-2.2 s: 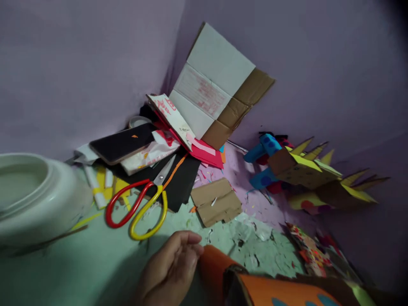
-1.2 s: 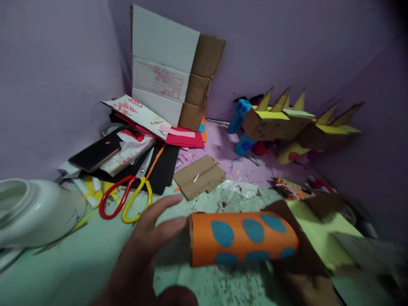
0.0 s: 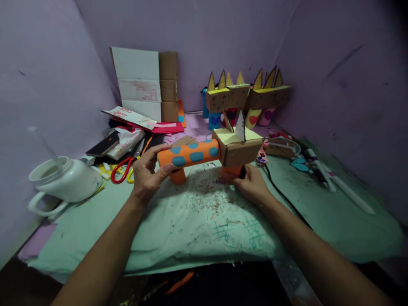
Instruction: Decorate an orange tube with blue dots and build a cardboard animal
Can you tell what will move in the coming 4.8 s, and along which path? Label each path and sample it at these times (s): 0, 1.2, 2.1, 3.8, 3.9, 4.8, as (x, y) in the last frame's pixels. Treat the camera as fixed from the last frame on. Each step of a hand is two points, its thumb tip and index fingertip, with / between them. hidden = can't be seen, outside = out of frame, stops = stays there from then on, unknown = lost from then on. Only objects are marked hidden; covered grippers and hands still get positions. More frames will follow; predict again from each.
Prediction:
cardboard animal with orange blue-dotted tube body: (212, 152) (211, 149) (210, 151) (203, 152) (203, 151) (211, 149)
colorful patterned hot glue gun: (263, 151) (264, 150) hidden (252, 188) (278, 185) hidden
right hand: (226, 176)/(228, 169) (255, 153)/(262, 161) unknown

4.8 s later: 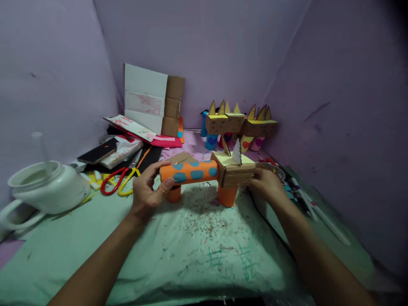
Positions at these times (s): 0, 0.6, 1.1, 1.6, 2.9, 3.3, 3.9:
cardboard animal with orange blue-dotted tube body: (212, 172) (211, 172) (213, 174) (218, 173) (220, 177) (212, 178) (196, 176)
left hand: (174, 179)/(170, 164) (176, 198)/(176, 181) (178, 200)/(176, 189) unknown
right hand: (246, 179)/(245, 174) (218, 197)/(221, 189) stops

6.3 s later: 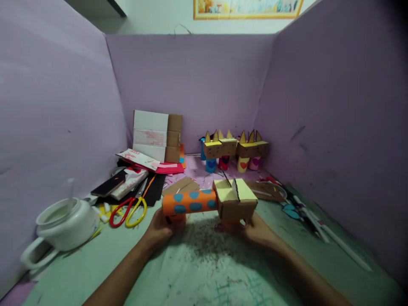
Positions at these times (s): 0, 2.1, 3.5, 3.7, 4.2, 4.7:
cardboard animal with orange blue-dotted tube body: (211, 201) (211, 199) (212, 191) stops
left hand: (186, 224)/(181, 214) (147, 222)/(145, 214) (187, 218)/(180, 206) stops
right hand: (223, 226)/(224, 219) (222, 231)/(222, 215) (223, 222)/(226, 210) (222, 223)/(225, 213) (223, 224)/(224, 210) (221, 228)/(222, 208)

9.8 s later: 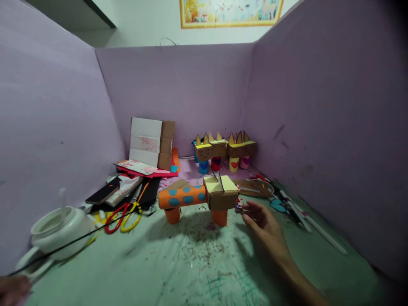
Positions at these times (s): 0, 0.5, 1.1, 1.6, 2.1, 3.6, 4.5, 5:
cardboard animal with orange blue-dotted tube body: (201, 196) (201, 196) (197, 178) (191, 166) stops
ball of black yarn: hidden (146, 234) (163, 203) (166, 184) (163, 189) (153, 253) (149, 250) (149, 250)
right hand: (242, 214)/(245, 205) (217, 220)/(220, 205) (212, 200)/(212, 196) (201, 180)/(203, 177) unknown

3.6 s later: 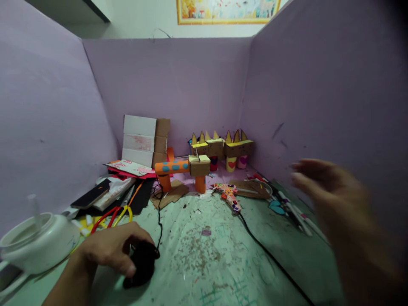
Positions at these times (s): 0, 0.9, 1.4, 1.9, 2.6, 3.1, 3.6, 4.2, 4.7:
cardboard animal with orange blue-dotted tube body: (185, 167) (185, 167) (187, 164) (194, 169) stops
left hand: (128, 277)/(152, 253) (165, 186)/(164, 180) (166, 177)/(168, 169) (184, 164)/(184, 164) (183, 165)/(183, 164) (184, 168)/(184, 168) (167, 189)/(167, 183) (150, 196)/(151, 194) (151, 199)/(153, 196)
right hand: (272, 176)/(280, 164) (201, 182)/(201, 171) (199, 184)/(207, 168) (197, 190)/(209, 177) (199, 193)/(206, 180) (198, 194)/(205, 182) (200, 202)/(208, 183) (198, 195)/(202, 188) (197, 196)/(202, 188)

